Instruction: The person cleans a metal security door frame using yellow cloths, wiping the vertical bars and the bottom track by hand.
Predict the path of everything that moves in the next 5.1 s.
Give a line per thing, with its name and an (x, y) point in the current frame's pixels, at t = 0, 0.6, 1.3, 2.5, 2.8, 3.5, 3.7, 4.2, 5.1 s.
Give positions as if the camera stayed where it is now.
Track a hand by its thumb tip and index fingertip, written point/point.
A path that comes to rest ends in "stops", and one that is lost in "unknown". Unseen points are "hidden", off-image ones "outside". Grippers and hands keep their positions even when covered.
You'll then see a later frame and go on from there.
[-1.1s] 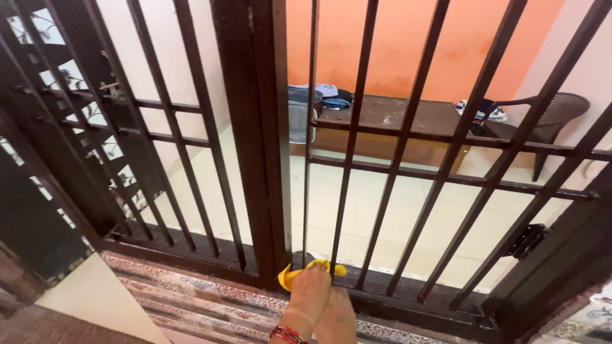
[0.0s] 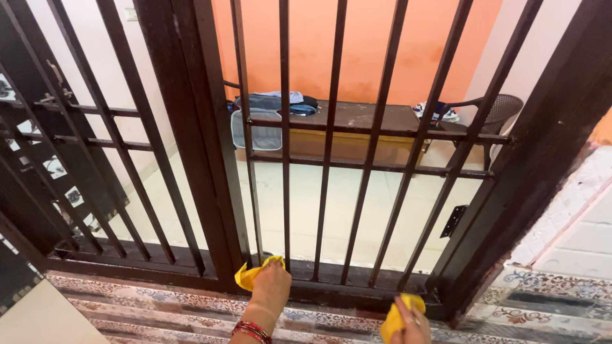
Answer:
yellow cloth: (256, 272) (257, 273) (257, 273) (256, 272) (257, 276) (261, 276) (258, 275) (260, 276) (288, 258)
yellow cloth: (400, 315) (393, 284) (368, 259) (332, 256) (334, 278) (304, 250) (300, 261) (321, 309) (310, 302)
left hand: (280, 280)/(277, 276) (280, 280)/(278, 277) (281, 280)/(280, 276) (280, 283)/(278, 279) (283, 283)/(280, 280) (282, 279)/(278, 272) (281, 283)/(278, 279) (277, 276)/(276, 268) (287, 260)/(282, 252)
right hand: (402, 321)/(400, 294) (397, 290)/(410, 267) (376, 270)/(383, 238) (341, 262)/(347, 236) (344, 283)/(346, 258) (314, 260)/(315, 228) (308, 268)/(310, 238) (329, 310)/(327, 284) (315, 303)/(324, 275)

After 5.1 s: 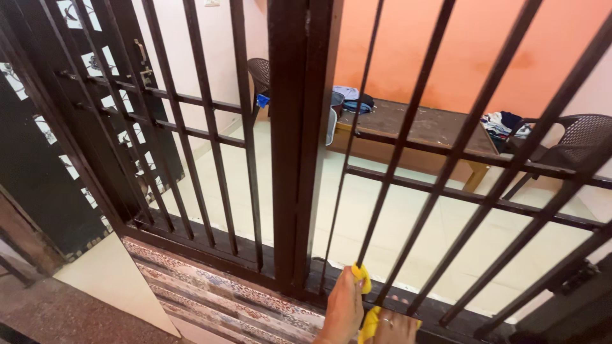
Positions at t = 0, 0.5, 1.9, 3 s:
yellow cloth: (361, 278) (354, 276) (346, 276) (341, 279)
yellow cloth: (370, 324) hidden (504, 337) (471, 319)
left hand: (360, 280)/(355, 270) (357, 287)/(353, 273) (354, 291)/(346, 280) (347, 294)/(340, 275)
right hand: (375, 325)/(389, 297) (341, 305)/(341, 273) (505, 342)/(522, 331) (478, 330)/(494, 312)

